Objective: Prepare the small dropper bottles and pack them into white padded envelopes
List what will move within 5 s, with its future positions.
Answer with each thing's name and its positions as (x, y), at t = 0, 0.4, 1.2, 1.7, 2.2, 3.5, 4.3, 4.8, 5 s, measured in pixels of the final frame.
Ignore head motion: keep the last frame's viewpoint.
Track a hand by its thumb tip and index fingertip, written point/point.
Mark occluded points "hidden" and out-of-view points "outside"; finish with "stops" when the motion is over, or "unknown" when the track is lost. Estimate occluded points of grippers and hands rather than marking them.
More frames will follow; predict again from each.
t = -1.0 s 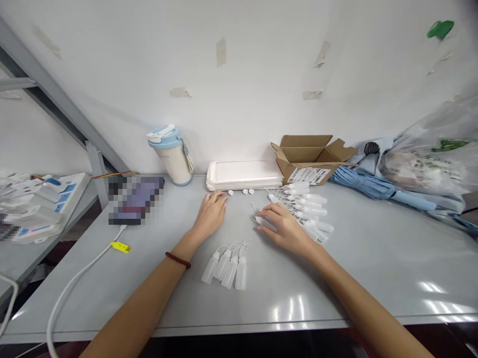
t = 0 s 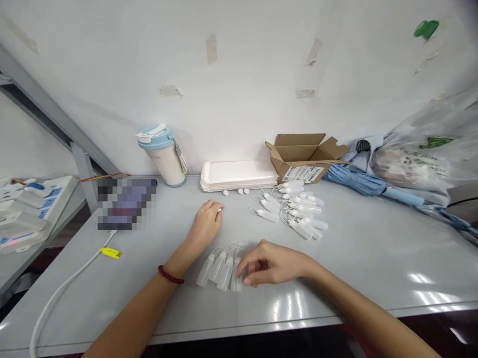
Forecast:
clear dropper bottle: (237, 275) (241, 276) (249, 232) (246, 234) (248, 227) stops
white needle-tip cap: (221, 209) (221, 211) (242, 217) (244, 218) (240, 215) (242, 224) stops
left hand: (219, 211)/(226, 208) (220, 213)/(228, 210) (240, 218)/(241, 216) (243, 220)/(245, 217) (240, 217)/(244, 214) (245, 220)/(237, 230) (246, 221)/(236, 232) (246, 224)/(244, 228) (246, 228)/(244, 224)
right hand: (247, 287)/(238, 282) (245, 295)/(234, 289) (248, 245)/(247, 248) (254, 249)/(249, 255) (253, 229)/(256, 232) (254, 223)/(254, 224) (251, 228)/(253, 227) (254, 224)/(254, 224) (254, 223)/(254, 223)

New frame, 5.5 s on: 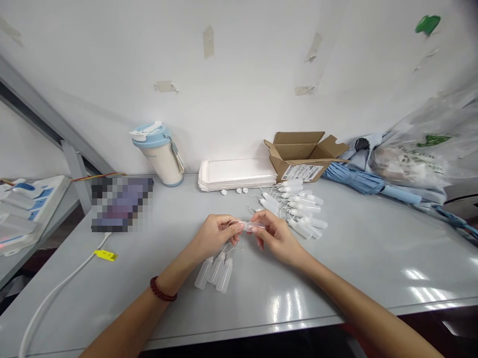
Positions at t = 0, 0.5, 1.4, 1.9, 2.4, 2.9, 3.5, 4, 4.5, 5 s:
clear dropper bottle: (252, 228) (250, 224) (252, 224) (253, 222) (253, 227) (255, 224) (256, 217) (267, 204) stops
clear dropper bottle: (224, 275) (224, 275) (224, 275) (224, 275) (224, 275) (224, 275) (224, 275) (224, 275) (224, 275) (236, 253)
white needle-tip cap: (242, 226) (242, 223) (241, 222) (243, 221) (243, 226) (244, 223) (247, 216) (263, 202) stops
white needle-tip cap: (224, 192) (224, 192) (224, 192) (224, 192) (224, 192) (224, 192) (224, 192) (224, 193) (223, 194) (223, 203)
left hand: (244, 225)/(244, 234) (246, 226)/(249, 222) (242, 218)/(239, 234) (243, 219)/(245, 230) (246, 226)/(245, 232) (245, 221)/(244, 234) (241, 217)/(241, 231) (226, 209)/(230, 198) (224, 207)/(229, 198) (222, 206)/(231, 202)
right hand: (252, 228)/(252, 224) (253, 223)/(253, 221) (250, 230)/(248, 221) (253, 225)/(246, 221) (252, 227)/(247, 228) (251, 225)/(247, 223) (258, 217)/(252, 217) (269, 208)/(262, 201) (229, 292)/(220, 286) (234, 272)/(232, 274)

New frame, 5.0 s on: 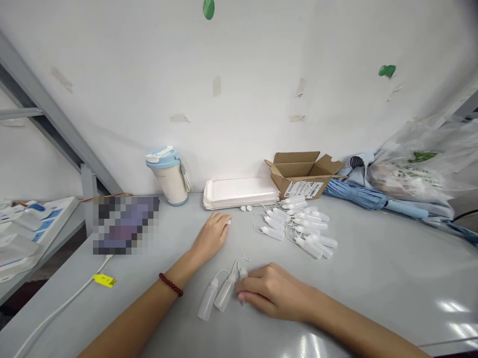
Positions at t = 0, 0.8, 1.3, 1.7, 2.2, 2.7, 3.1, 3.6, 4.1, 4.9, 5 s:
clear dropper bottle: (243, 277) (253, 241) (252, 252) (257, 246) (259, 245) (259, 244) (257, 246) (260, 242) stops
white needle-tip cap: (229, 222) (242, 236) (245, 242) (249, 241) (250, 241) (250, 240) (249, 244) (253, 241) stops
left hand: (227, 225)/(236, 221) (242, 231)/(246, 230) (248, 238)/(248, 245) (249, 240)/(249, 245) (250, 238)/(247, 257) (250, 242)/(247, 260) (248, 239)/(242, 263) (254, 247)/(251, 258) (253, 244)/(252, 255) (254, 248)/(250, 256) (252, 242)/(251, 254)
right hand: (243, 299)/(240, 303) (257, 257)/(251, 258) (261, 264)/(260, 264) (263, 244)/(265, 245) (262, 242)/(263, 242) (263, 241)/(265, 243) (264, 242)/(264, 245) (264, 234)/(265, 241) (263, 232)/(266, 241) (262, 234)/(258, 243) (262, 236)/(256, 242)

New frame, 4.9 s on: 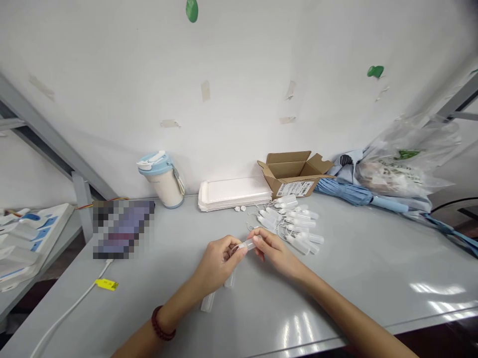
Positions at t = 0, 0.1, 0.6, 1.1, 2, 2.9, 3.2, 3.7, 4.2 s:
clear dropper bottle: (249, 245) (250, 243) (248, 245) (249, 243) (247, 244) (262, 237) stops
clear dropper bottle: (230, 279) (230, 279) (230, 279) (230, 279) (230, 279) (230, 279) (229, 277) (232, 267) (236, 256)
white needle-tip cap: (241, 247) (242, 245) (239, 246) (240, 244) (239, 245) (255, 232) stops
white needle-tip cap: (238, 208) (238, 208) (238, 208) (238, 208) (238, 208) (237, 210) (234, 219) (227, 239) (232, 244)
left hand: (246, 249)/(243, 256) (244, 244)/(244, 254) (241, 240)/(240, 259) (241, 242)/(240, 258) (239, 244)/(241, 249) (233, 217)/(243, 211) (236, 218)/(243, 212) (230, 238)/(233, 237) (235, 244)/(241, 242)
right hand: (253, 236)/(250, 243) (253, 237)/(248, 242) (251, 246)/(244, 245) (251, 245)/(244, 243) (251, 241)/(243, 245) (250, 248)/(242, 242) (233, 289)/(226, 277) (232, 285)/(231, 281) (236, 276)/(234, 273)

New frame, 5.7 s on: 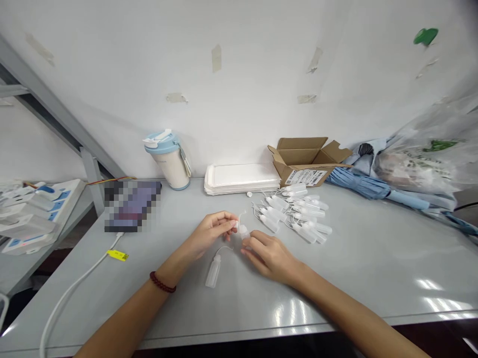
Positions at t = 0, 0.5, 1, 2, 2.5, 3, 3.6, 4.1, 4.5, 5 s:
clear dropper bottle: (244, 234) (249, 238) (253, 237) (254, 235) (254, 234) (254, 230) (254, 231) (252, 231) (253, 234) (247, 235)
white needle-tip cap: (237, 224) (240, 230) (243, 234) (243, 232) (244, 231) (245, 228) (242, 229) (244, 230) (246, 235) (240, 235)
left hand: (238, 221)/(240, 224) (241, 231)/(245, 231) (245, 230)/(236, 246) (247, 237)/(247, 235) (243, 225)/(238, 243) (245, 227)/(246, 232) (246, 232)/(245, 235) (244, 225)/(239, 242) (245, 238)/(242, 247) (242, 233)/(234, 253)
right hand: (246, 250)/(243, 250) (257, 245)/(257, 243) (258, 234)/(260, 235) (257, 229)/(260, 234) (258, 225)/(262, 231) (257, 225)/(261, 230) (251, 234)/(244, 233) (251, 229)/(244, 238) (255, 227)/(257, 242) (249, 229)/(248, 242)

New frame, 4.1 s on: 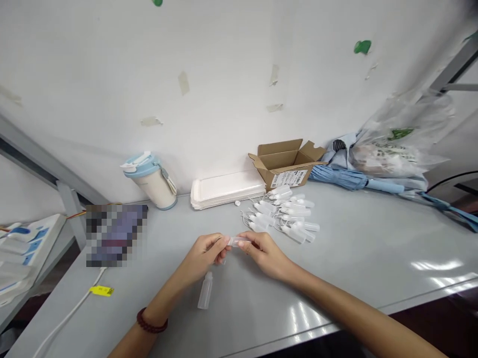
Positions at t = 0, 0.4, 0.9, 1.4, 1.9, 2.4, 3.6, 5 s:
clear dropper bottle: (239, 242) (240, 244) (236, 247) (246, 246) (284, 196) (278, 200) hidden hidden
clear dropper bottle: (205, 291) (205, 291) (205, 291) (205, 291) (205, 291) (205, 291) (229, 243) (238, 241)
white needle-tip cap: (230, 242) (233, 246) (229, 248) (239, 249) hidden hidden hidden hidden
white needle-tip cap: (238, 203) (238, 203) (238, 203) (238, 203) (238, 203) hidden (211, 231) (228, 229)
left hand: (231, 236)/(229, 254) (233, 249)/(233, 259) (229, 245)/(225, 267) (240, 252)/(236, 257) (228, 214)/(238, 207) (226, 214)/(235, 214) (216, 230)/(207, 226) (228, 232)/(227, 223)
right hand: (238, 240)/(233, 250) (241, 237)/(247, 251) (236, 240)/(237, 253) (243, 229)/(250, 245) (283, 194)/(283, 198) (278, 200)/(279, 200) (231, 258)/(230, 255) (239, 235)/(239, 233)

